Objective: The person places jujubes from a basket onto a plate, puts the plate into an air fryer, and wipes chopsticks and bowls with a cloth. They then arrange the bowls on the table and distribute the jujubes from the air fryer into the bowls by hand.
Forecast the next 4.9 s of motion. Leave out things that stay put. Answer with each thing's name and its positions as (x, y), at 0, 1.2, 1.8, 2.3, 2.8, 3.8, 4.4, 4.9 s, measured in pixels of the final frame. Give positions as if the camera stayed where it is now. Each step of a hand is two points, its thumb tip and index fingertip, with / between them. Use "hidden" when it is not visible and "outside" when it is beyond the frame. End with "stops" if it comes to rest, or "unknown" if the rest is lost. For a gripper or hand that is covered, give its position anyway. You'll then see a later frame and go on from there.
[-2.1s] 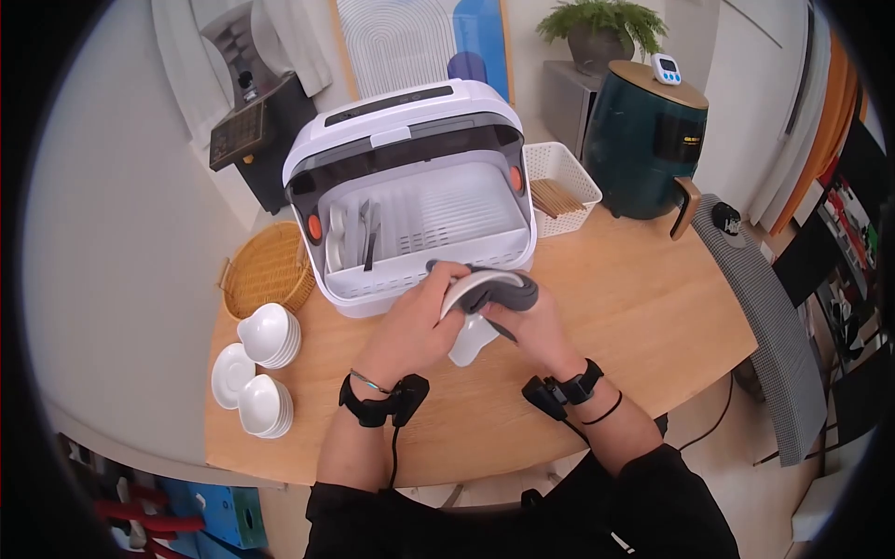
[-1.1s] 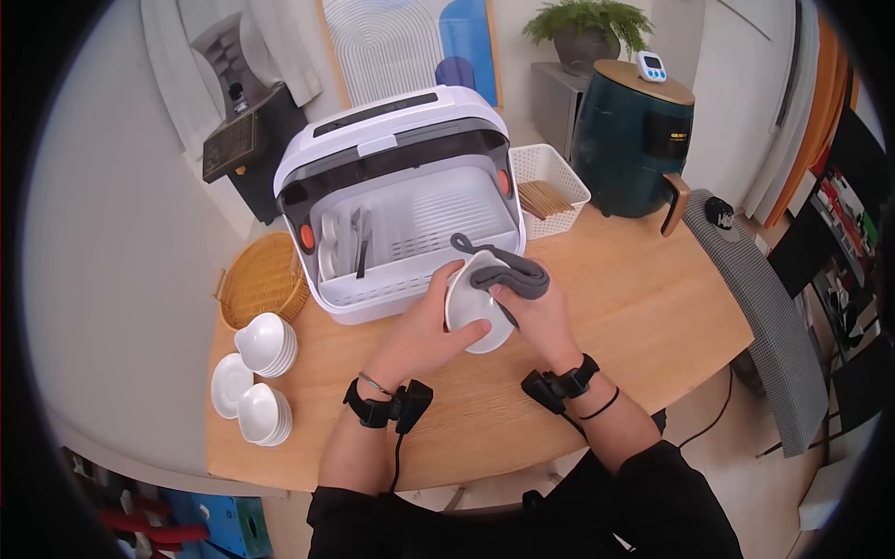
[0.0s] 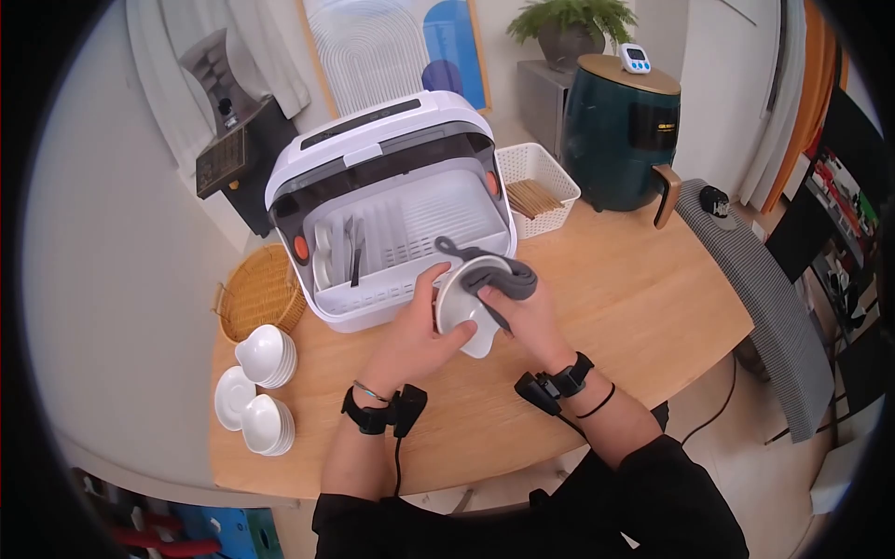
gray cloth: (506, 279) (655, 228) (649, 229) (565, 242) (488, 300) (514, 283) (521, 292) (509, 291)
white bowl: (470, 303) (584, 238) (563, 247) (550, 250) stops
white bowl: (260, 352) (260, 352) (260, 352) (260, 352) (266, 349) (462, 253) (513, 270) (469, 305)
left hand: (464, 325)/(457, 280) (571, 277)/(560, 251) (573, 277)/(560, 274) (390, 356)/(377, 343) (257, 361)/(239, 351) (424, 270)/(409, 234) (507, 297)/(501, 245) (479, 347)/(466, 265)
right hand: (477, 298)/(488, 278) (651, 223)/(643, 226) (645, 224)/(638, 225) (558, 250)/(549, 237) (480, 319)/(475, 297) (517, 268)/(495, 280) (500, 295)/(481, 291) (480, 308)/(485, 288)

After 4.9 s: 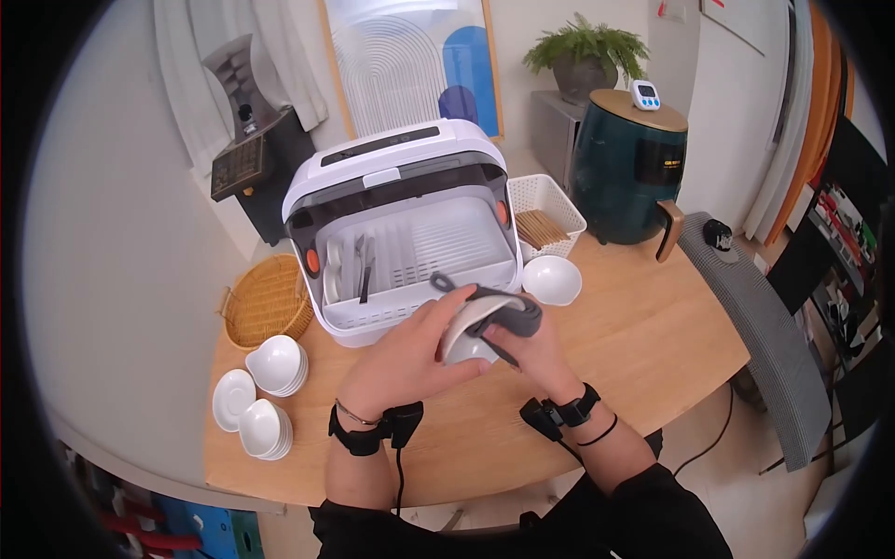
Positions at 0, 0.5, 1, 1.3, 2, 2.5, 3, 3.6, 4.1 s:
gray cloth: (513, 317) (487, 337) (507, 329) (512, 319) (511, 313) (551, 284) (614, 264) (608, 266) (606, 266)
white bowl: (475, 328) (466, 379) (479, 327) (491, 308) (478, 337) (481, 380) (515, 343) (535, 328) (537, 326)
left hand: (483, 369)/(475, 291) (464, 356)/(472, 322) (483, 353)/(485, 285) (489, 357)/(478, 280) (469, 350)/(471, 297) (459, 355)/(472, 348) (495, 349)/(495, 332) (516, 358)/(511, 346) (525, 355)/(520, 345)
right hand: (485, 332)/(490, 313) (475, 353)/(481, 321) (488, 328)/(485, 321) (493, 321)/(487, 317) (488, 324)/(499, 304) (535, 296)/(544, 276) (610, 261)/(601, 266) (606, 261)/(596, 267) (602, 262)/(592, 267)

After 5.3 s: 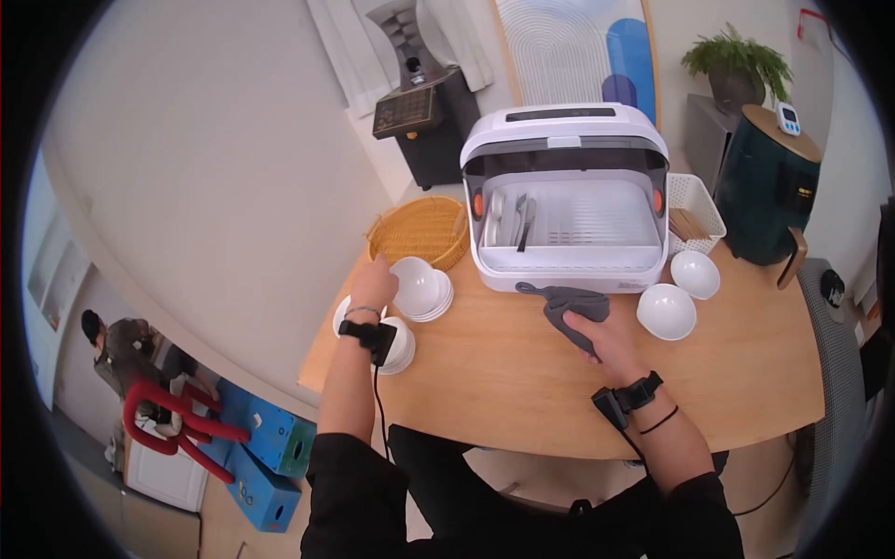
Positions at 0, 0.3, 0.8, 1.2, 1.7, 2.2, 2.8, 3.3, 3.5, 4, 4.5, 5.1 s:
gray cloth: (575, 306) (590, 299) (608, 308) (604, 308) (616, 296) (617, 295) (621, 302) (640, 277) (662, 269) (670, 266) (618, 286) (506, 319)
white bowl: (411, 285) (508, 267) (615, 262) (585, 293) (603, 279) (601, 281) (615, 271) (610, 278) (601, 288) (601, 313) stops
left hand: (386, 278)/(383, 269) (471, 266)/(462, 263) (604, 277)/(599, 244) (593, 291)/(587, 274) (589, 307)/(597, 257) (592, 310)/(600, 254) (607, 320)/(595, 247) (583, 296)/(587, 253) (569, 290)/(573, 264) (577, 314)/(582, 315) (526, 293)/(516, 269) (395, 289)/(393, 284)
right hand: (570, 311)/(571, 309) (588, 299)/(582, 301) (600, 295)/(589, 300) (580, 304)/(581, 298) (602, 290)/(602, 286) (604, 288)/(604, 283) (615, 283)/(603, 284) (625, 275)/(632, 270) (657, 266)/(658, 259) (671, 262)/(663, 262) (612, 290)/(602, 280) (499, 337)/(501, 324)

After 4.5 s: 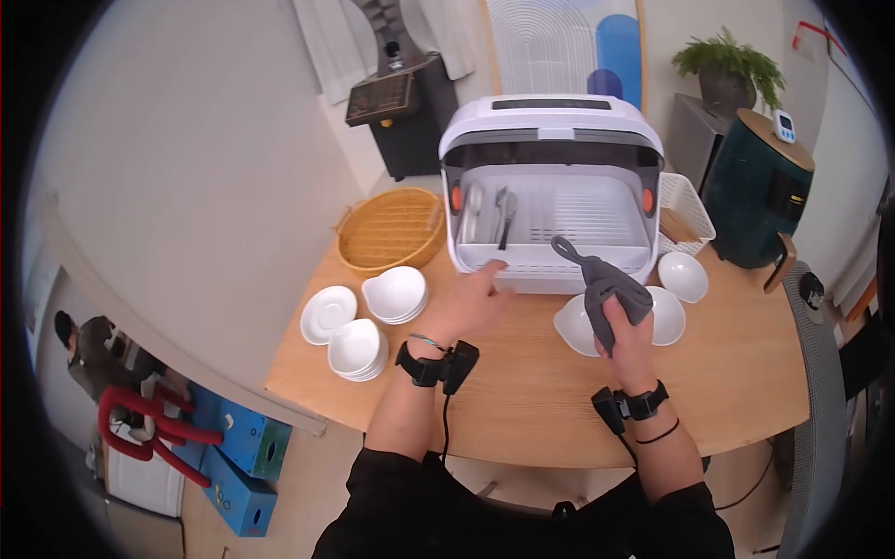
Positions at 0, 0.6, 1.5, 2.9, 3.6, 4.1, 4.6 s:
gray cloth: (614, 292) (492, 328) (518, 340) (505, 351) (528, 328) (520, 323) (530, 320)
white bowl: (394, 292) (396, 293) (510, 320) (497, 369) (539, 330) (515, 366) (523, 310)
left hand: (510, 297)/(499, 270) (366, 289)/(363, 283) (505, 349)/(486, 324) (469, 376)/(485, 328) (490, 353)/(482, 298) (457, 360)/(466, 326) (486, 325)/(486, 314)
right hand: (609, 297)/(597, 285) (484, 348)/(485, 332) (504, 342)/(498, 341) (484, 369)/(491, 346) (511, 336)/(511, 329) (509, 339)/(524, 315) (518, 335)/(527, 310)

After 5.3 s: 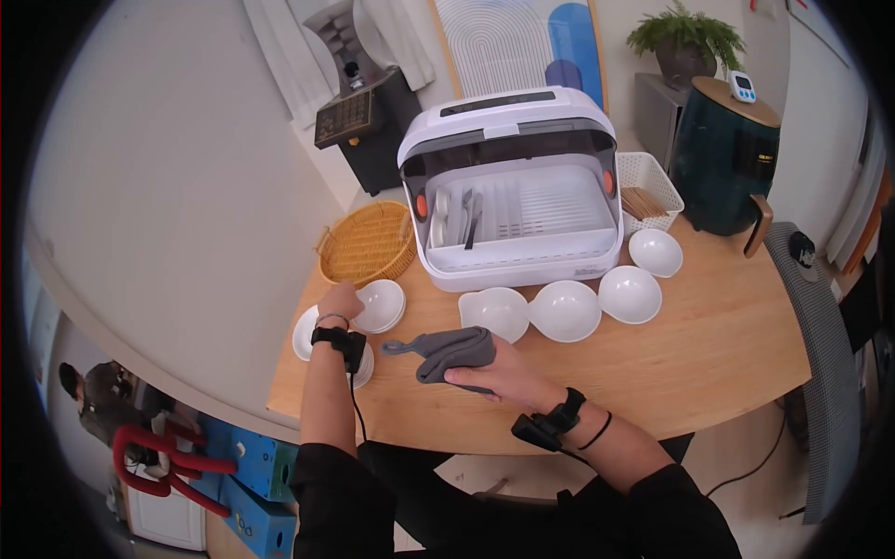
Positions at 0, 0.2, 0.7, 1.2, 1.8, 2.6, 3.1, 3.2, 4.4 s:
gray cloth: (456, 351) (461, 342) (479, 320) (491, 332) (489, 331) (472, 342) (476, 339) (474, 340) (530, 287)
white bowl: (378, 303) (379, 306) (381, 270) (476, 310) (445, 346) (461, 365) (470, 365) (465, 370) (443, 343)
left hand: (354, 302)/(351, 294) (348, 296)/(347, 290) (352, 282)/(349, 291) (470, 345)/(454, 319) (446, 373)/(434, 330) (435, 378)/(451, 327) (433, 383)/(438, 330) (427, 387)/(436, 335) (410, 353)/(399, 330)
right hand: (448, 371)/(449, 354) (452, 363)/(454, 343) (472, 331)/(469, 323) (475, 333)/(467, 335) (464, 349)/(471, 322) (458, 363)/(467, 331) (457, 360)/(461, 334) (455, 362)/(460, 333) (520, 291)/(511, 281)

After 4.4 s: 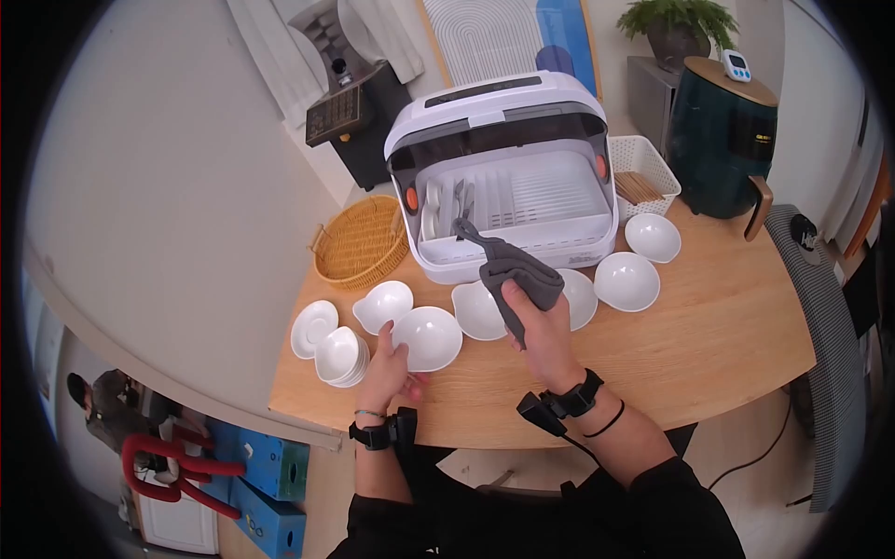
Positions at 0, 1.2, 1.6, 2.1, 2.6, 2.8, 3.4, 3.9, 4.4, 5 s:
gray cloth: (519, 277) (514, 281) (512, 279) (495, 290) (490, 312) (505, 315) (505, 296) (492, 301) (501, 305) (507, 299)
white bowl: (427, 338) (413, 309) stops
white bowl: (385, 306) (372, 302) (369, 305) (367, 270) (470, 286) (483, 291) (457, 314) (449, 332) (452, 312) (464, 311)
left hand: (404, 348)/(393, 325) (372, 307)/(357, 294) (352, 306)/(346, 304) (342, 284)/(336, 265) (452, 326)/(438, 283) (463, 337)/(454, 286) (454, 349)/(438, 293) (427, 356)/(431, 301) (432, 355)/(426, 301) (463, 344)/(449, 306)
right hand: (509, 281)/(499, 272) (503, 285)/(493, 276) (499, 286)/(490, 278) (488, 296)/(483, 290) (473, 318)/(467, 313) (479, 313)/(475, 305) (481, 311)/(492, 289) (473, 324)/(486, 289) (469, 323)/(483, 292) (483, 307)/(492, 287)

